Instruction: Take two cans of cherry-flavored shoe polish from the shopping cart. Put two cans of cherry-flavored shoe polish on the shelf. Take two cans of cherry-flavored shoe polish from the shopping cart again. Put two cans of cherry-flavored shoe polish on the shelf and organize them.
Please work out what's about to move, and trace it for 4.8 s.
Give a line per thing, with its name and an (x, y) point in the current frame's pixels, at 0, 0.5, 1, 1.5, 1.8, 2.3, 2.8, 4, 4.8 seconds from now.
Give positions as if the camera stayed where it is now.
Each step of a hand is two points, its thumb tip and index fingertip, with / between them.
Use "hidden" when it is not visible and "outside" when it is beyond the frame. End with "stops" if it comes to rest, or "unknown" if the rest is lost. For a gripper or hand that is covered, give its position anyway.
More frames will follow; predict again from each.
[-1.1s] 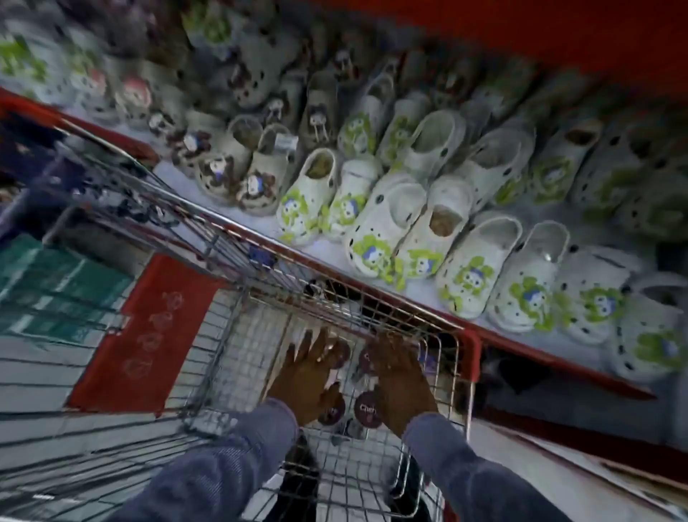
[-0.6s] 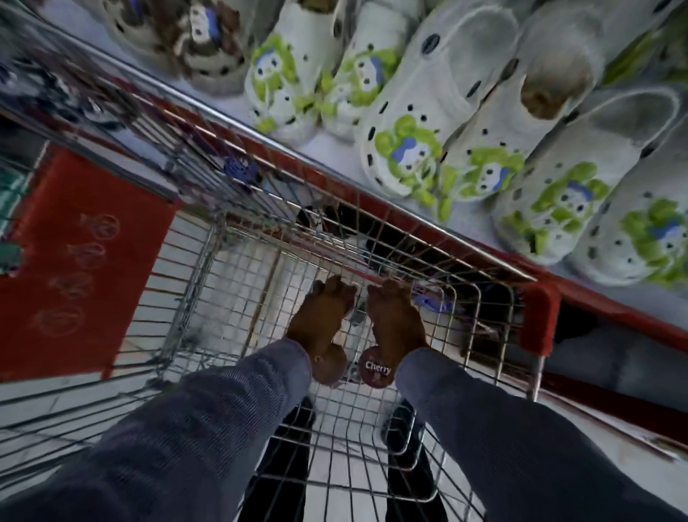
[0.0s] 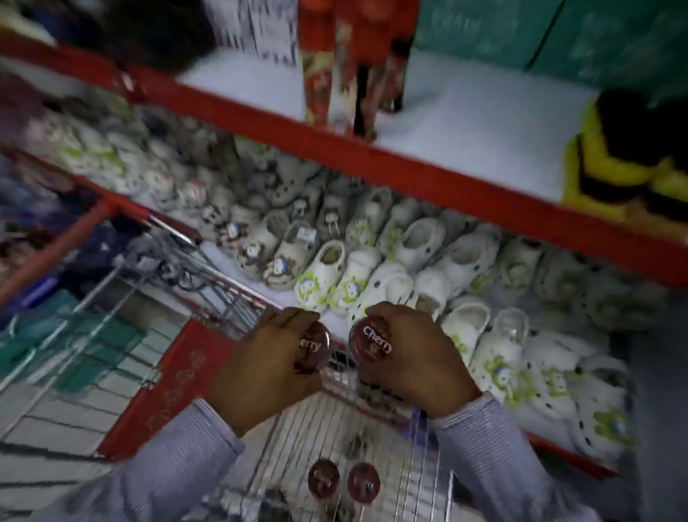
round Cherry shoe polish tin: (312, 347) (436, 124) (450, 121) (443, 122) (443, 122) (443, 122) (443, 122) (443, 122) (453, 119)
round Cherry shoe polish tin: (372, 340) (519, 133) (496, 124) (509, 127) (520, 130) hidden hidden hidden (498, 129)
round Cherry shoe polish tin: (324, 478) (324, 478) (324, 478) (324, 478) (324, 478) (324, 478) hidden (451, 117) (436, 164)
round Cherry shoe polish tin: (363, 482) (363, 482) (363, 482) (363, 482) (363, 482) hidden hidden (512, 140) (491, 174)
left hand: (317, 381)/(320, 320) (448, 170)/(448, 85) (454, 144)/(446, 109) (457, 156)/(477, 73) (376, 356)/(373, 292) (333, 475)/(332, 429) (323, 484)/(331, 458) (467, 147)/(452, 75) (466, 118)/(463, 116)
right hand: (357, 372)/(364, 320) (472, 171)/(506, 91) (477, 147)/(498, 111) (485, 166)/(529, 70) (398, 355)/(428, 288) (346, 487)/(353, 431) (364, 483)/(359, 458) (494, 164)/(506, 129) (504, 126)/(491, 130)

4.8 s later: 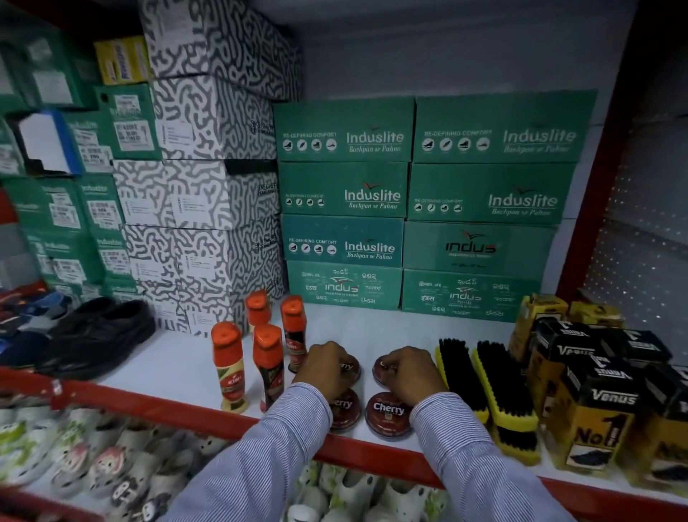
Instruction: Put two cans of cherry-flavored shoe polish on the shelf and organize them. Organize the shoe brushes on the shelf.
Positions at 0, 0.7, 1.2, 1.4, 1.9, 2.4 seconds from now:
yellow and black shoe brush pair: (461, 378) (461, 378) (461, 378) (461, 378) (461, 378) (458, 393)
left hand: (356, 369)/(356, 364) (351, 396)/(345, 379) (350, 424)/(354, 388) (346, 424)/(352, 393) (367, 404)/(370, 370) (481, 409)/(472, 367)
right hand: (385, 373)/(377, 375) (384, 399)/(382, 381) (373, 423)/(374, 404) (375, 424)/(374, 405) (420, 385)/(413, 360) (519, 417)/(497, 369)

